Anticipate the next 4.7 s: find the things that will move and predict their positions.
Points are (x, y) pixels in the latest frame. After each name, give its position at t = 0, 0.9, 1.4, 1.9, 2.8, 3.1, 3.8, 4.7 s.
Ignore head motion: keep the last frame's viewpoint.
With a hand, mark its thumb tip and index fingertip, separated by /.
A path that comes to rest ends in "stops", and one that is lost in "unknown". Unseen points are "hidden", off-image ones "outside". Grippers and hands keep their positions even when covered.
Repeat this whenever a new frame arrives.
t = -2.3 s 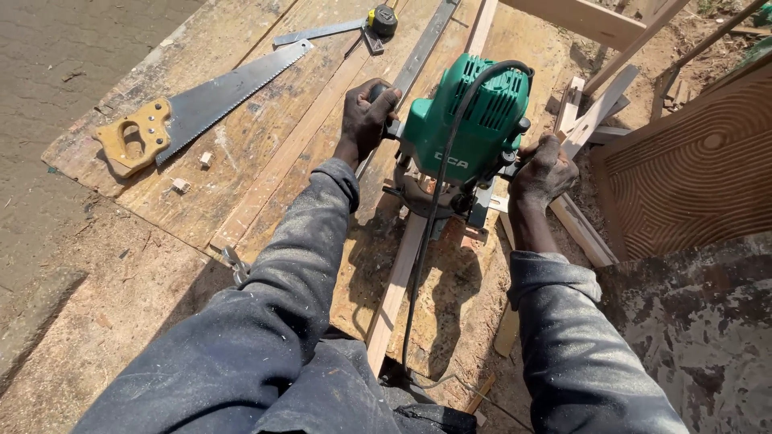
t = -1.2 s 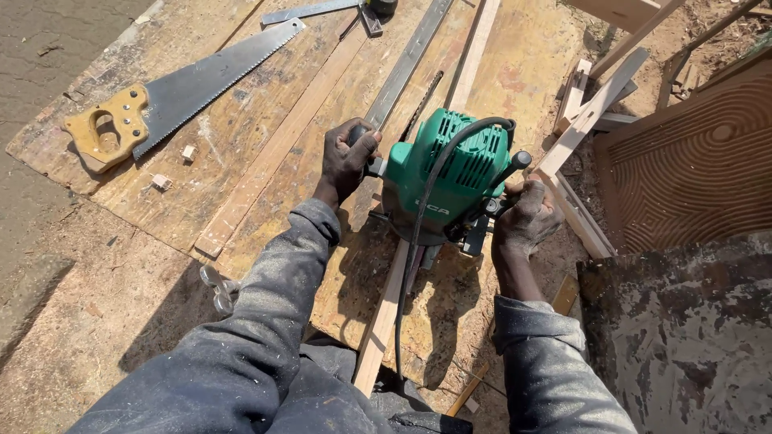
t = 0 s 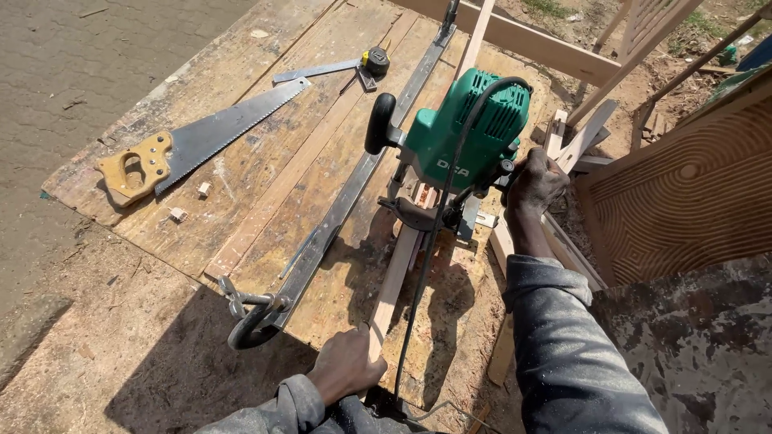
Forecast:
green DCA plunge router: (464, 142) (451, 189) (440, 187) (446, 187) (451, 185) (450, 182) (456, 177) (466, 104)
long pale wooden strip with mortise slots: (410, 236) (405, 276) stops
left hand: (383, 362)/(362, 363) (375, 168)/(356, 143) (376, 159)/(372, 166) (385, 159)/(376, 165) (393, 156)/(382, 162) (393, 153)/(383, 159) (387, 142)/(384, 149) (408, 78)/(402, 85)
right hand: (530, 155)/(517, 169) (530, 194)/(516, 204) (513, 182)/(500, 199) (520, 189)/(500, 201) (525, 188)/(503, 199) (525, 184)/(503, 194) (526, 172)/(512, 188) (532, 104)/(519, 121)

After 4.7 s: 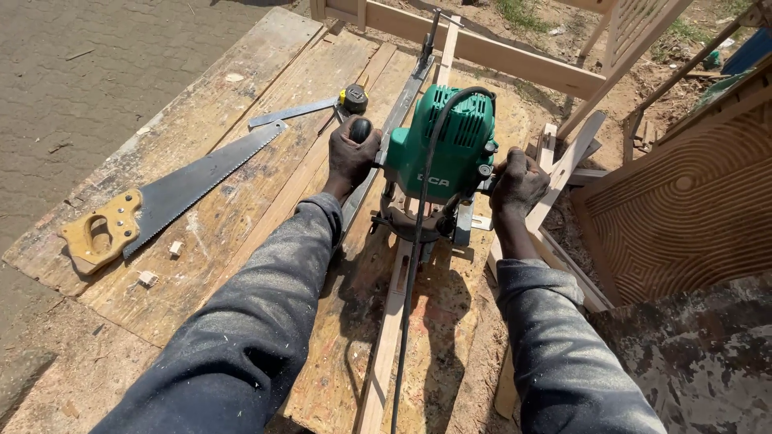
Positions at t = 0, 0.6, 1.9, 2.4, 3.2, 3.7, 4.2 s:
green DCA plunge router: (440, 154) (441, 134) (436, 140) (435, 136) (434, 130) (432, 126) (433, 112)
left hand: (378, 130)/(371, 137) (379, 98)/(377, 119) (377, 111)/(376, 124) (377, 109)/(374, 121) (378, 104)/(372, 118) (380, 99)/(377, 116) (380, 89)/(376, 102)
right hand: (510, 151)/(499, 169) (505, 130)/(493, 149) (504, 136)/(485, 152) (500, 132)/(482, 150) (498, 125)/(480, 141) (497, 121)/(479, 135) (500, 108)/(483, 126)

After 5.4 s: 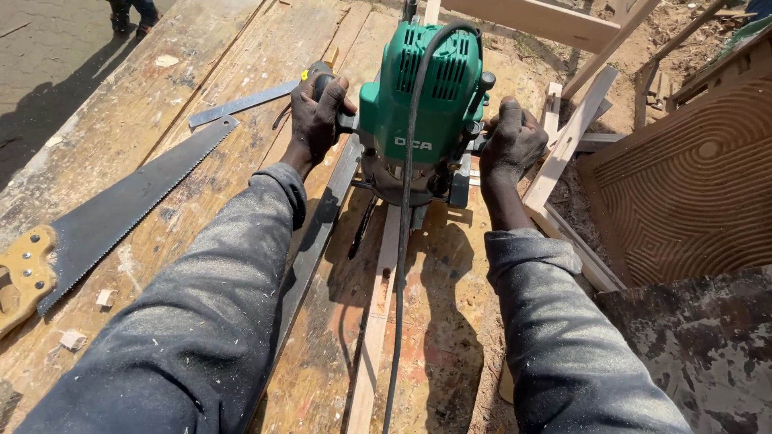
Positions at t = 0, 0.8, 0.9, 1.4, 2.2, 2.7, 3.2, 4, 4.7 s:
green DCA plunge router: (421, 111) (418, 100) (419, 101) (419, 94) (418, 106) (418, 104) (415, 113) (413, 120) (416, 111)
left hand: (345, 79)/(344, 94) (345, 70)/(343, 86) (345, 73)/(345, 86) (345, 64)/(344, 82) (348, 74)/(347, 89) (342, 72)/(339, 89) (337, 79)/(335, 95) (338, 89)/(339, 107) (337, 81)/(334, 98)
right hand: (511, 101)/(488, 124) (509, 93)/(483, 115) (507, 91)/(483, 113) (509, 82)/(487, 108) (504, 91)/(484, 117) (511, 93)/(486, 117) (508, 100)/(485, 125) (500, 107)/(481, 131) (510, 99)/(486, 124)

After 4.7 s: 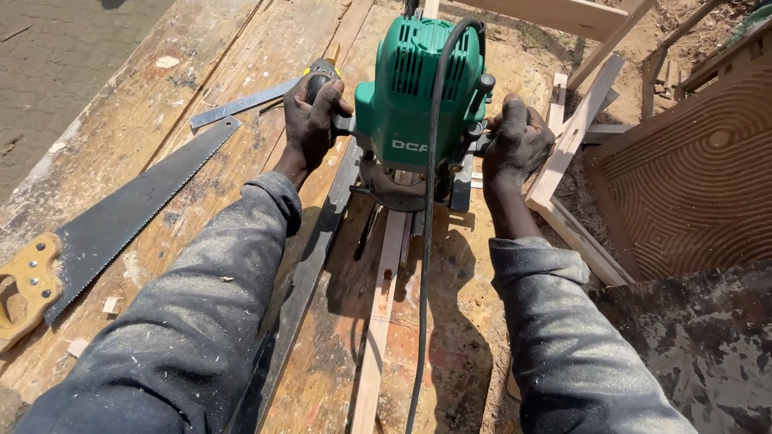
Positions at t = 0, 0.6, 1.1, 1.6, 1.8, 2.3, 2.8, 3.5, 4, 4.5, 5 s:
green DCA plunge router: (421, 111) (419, 105) (414, 113) (416, 114) (419, 103) (419, 105) (417, 118) (412, 133) stops
left hand: (341, 81)/(337, 98) (340, 79)/(340, 95) (340, 86)/(339, 101) (342, 88)/(341, 103) (344, 77)/(340, 89) (339, 77)/(335, 91) (338, 89)/(333, 106) (333, 105)/(330, 117) (331, 98)/(330, 110) (336, 106)/(328, 112) (334, 119)/(323, 111)
right hand: (516, 97)/(491, 122) (512, 94)/(485, 117) (502, 99)/(485, 125) (502, 103)/(481, 124) (506, 96)/(482, 116) (512, 95)/(493, 121) (512, 108)/(486, 128) (503, 121)/(481, 149) (509, 118)/(486, 142) (506, 121)/(486, 138) (503, 120)/(481, 135)

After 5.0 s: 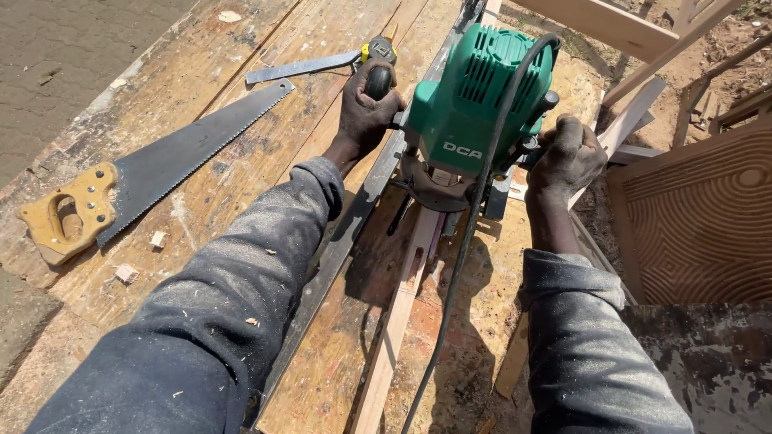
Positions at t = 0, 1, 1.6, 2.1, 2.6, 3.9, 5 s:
green DCA plunge router: (475, 116) (479, 123) (471, 126) (475, 122) (476, 125) (475, 120) (485, 101)
left hand: (401, 97)/(393, 88) (408, 109)/(396, 98) (406, 110)/(396, 99) (406, 108)/(394, 97) (405, 111)/(392, 101) (407, 106)/(396, 95) (415, 86)/(402, 75)
right hand: (567, 121)/(540, 133) (573, 129)/(548, 144) (564, 130)/(538, 147) (568, 129)/(541, 144) (572, 132)/(542, 148) (560, 125)/(535, 141) (579, 109)/(549, 123)

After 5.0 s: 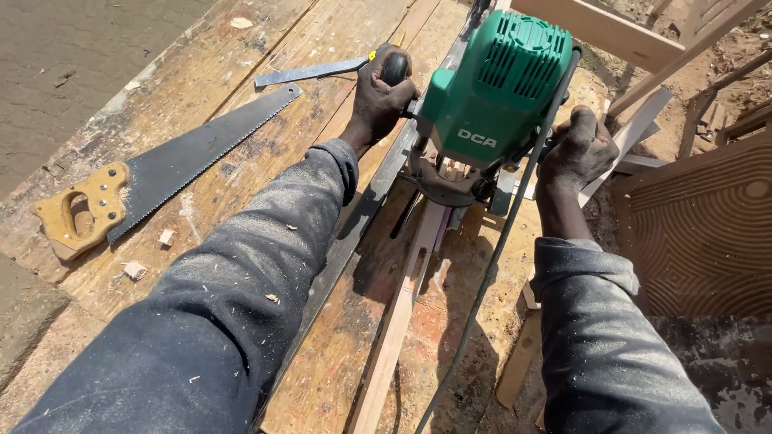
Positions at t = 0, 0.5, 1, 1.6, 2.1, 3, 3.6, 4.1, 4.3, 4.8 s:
green DCA plunge router: (489, 106) (476, 115) (478, 109) (481, 110) (482, 108) (487, 111) (486, 120) (483, 120) (472, 132) (475, 128)
left hand: (419, 90)/(407, 79) (415, 97)/(405, 85) (417, 90)/(407, 80) (418, 95)/(405, 84) (418, 94)/(407, 85) (419, 93)/(408, 78) (419, 101)/(410, 87) (416, 97)/(407, 85) (412, 110)/(402, 98) (410, 108)/(397, 97)
right hand: (582, 115)/(552, 129) (557, 115)/(545, 133) (559, 108)/(546, 125) (569, 110)/(544, 127) (565, 113)/(541, 126) (571, 114)/(555, 131) (574, 123)/(559, 141) (570, 122)/(556, 138) (561, 133)/(547, 151) (561, 130)/(536, 145)

